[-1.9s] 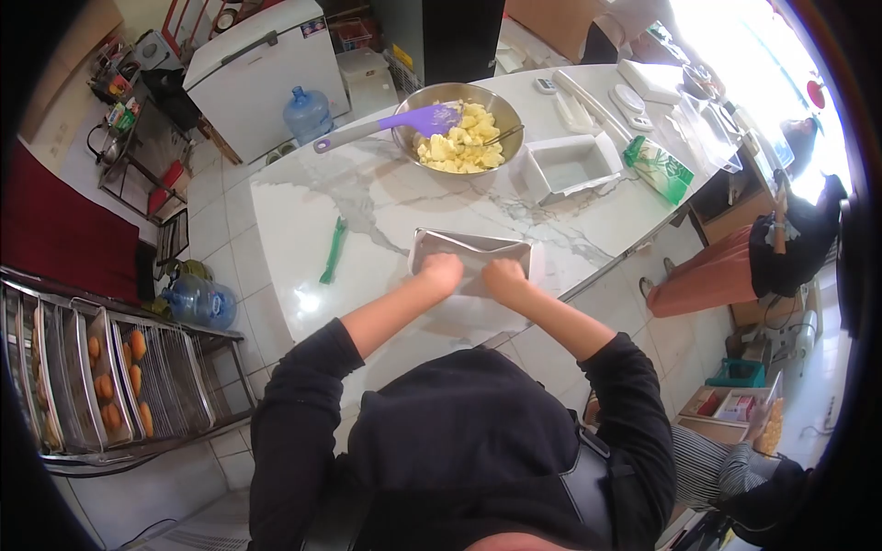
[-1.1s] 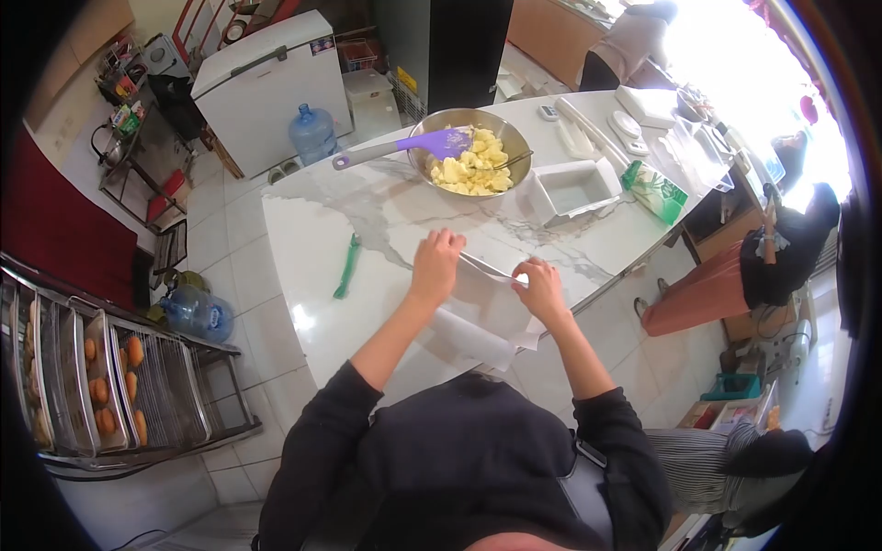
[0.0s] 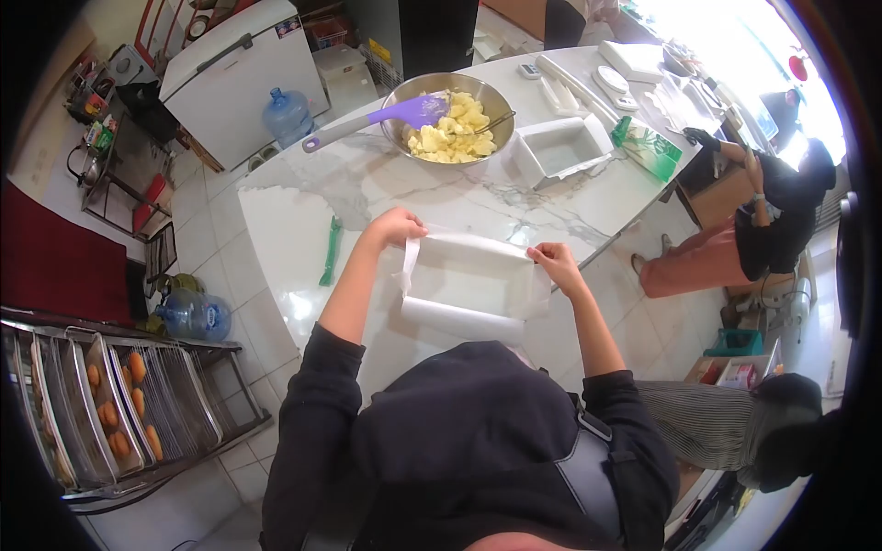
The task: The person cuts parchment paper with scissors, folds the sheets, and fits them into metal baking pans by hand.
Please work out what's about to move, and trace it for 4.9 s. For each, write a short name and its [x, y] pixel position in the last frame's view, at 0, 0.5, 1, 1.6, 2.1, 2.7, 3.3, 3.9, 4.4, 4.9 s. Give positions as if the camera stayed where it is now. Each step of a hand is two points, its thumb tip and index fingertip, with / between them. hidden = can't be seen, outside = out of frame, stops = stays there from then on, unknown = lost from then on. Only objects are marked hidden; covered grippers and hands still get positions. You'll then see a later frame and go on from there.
metal loaf pan lined with parchment paper: [471, 280] [476, 289] [467, 288] [456, 255] [474, 245] [478, 269] [454, 269] [451, 278] stops
left hand: [425, 235]/[422, 231] [463, 257]/[466, 258] [458, 255]/[463, 255] [411, 218]/[415, 199] [438, 193]/[429, 185] [452, 217]/[452, 213] [427, 241]/[428, 228] [393, 263]/[395, 254] [384, 262]/[364, 242] [389, 257]/[381, 263]
right hand: [530, 252]/[532, 260] [528, 258]/[533, 258] [481, 260]/[482, 260] [506, 278]/[511, 260] [475, 183]/[486, 162] [472, 205]/[473, 199] [503, 231]/[508, 228] [487, 232]/[487, 236] [494, 242]/[491, 246] [402, 261]/[390, 241]

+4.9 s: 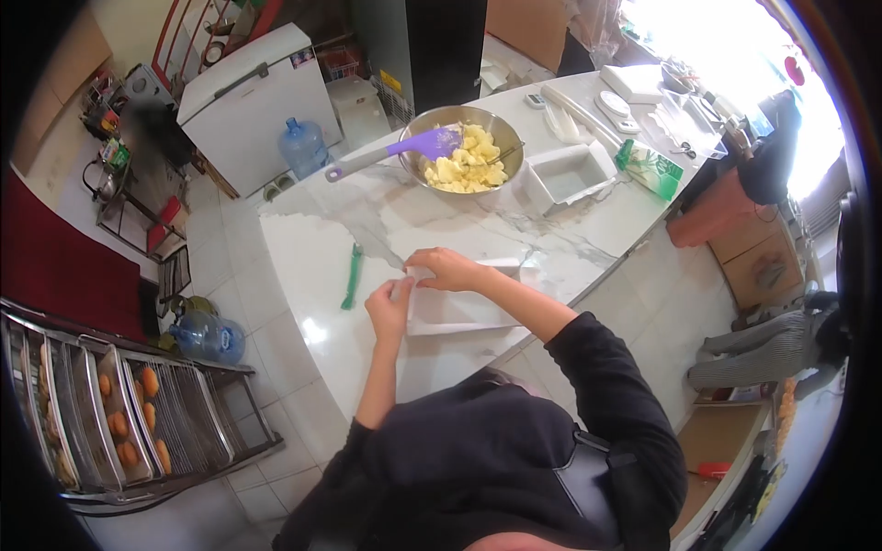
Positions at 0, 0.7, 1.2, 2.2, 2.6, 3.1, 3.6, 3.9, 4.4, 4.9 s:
metal loaf pan lined with parchment paper: [464, 296] [528, 279] [555, 259] [542, 283] [528, 272] [495, 259] [524, 271] [513, 274] [516, 265] [521, 271]
left hand: [410, 280]/[403, 287] [470, 262]/[457, 263] [492, 256]/[489, 263] [490, 265]/[489, 259] [488, 246]/[477, 215] [476, 244]/[471, 221] [482, 269]/[475, 255] [464, 271]/[457, 268] [471, 260]/[464, 247] [473, 270]/[478, 254]
right hand: [423, 285]/[411, 265] [497, 235]/[497, 232] [517, 209]/[515, 210] [513, 240]/[510, 239] [513, 224]/[515, 222] [523, 219]/[529, 218] [526, 220]/[520, 197] [518, 216]/[518, 216] [524, 217]/[527, 218] [527, 219]/[527, 215]

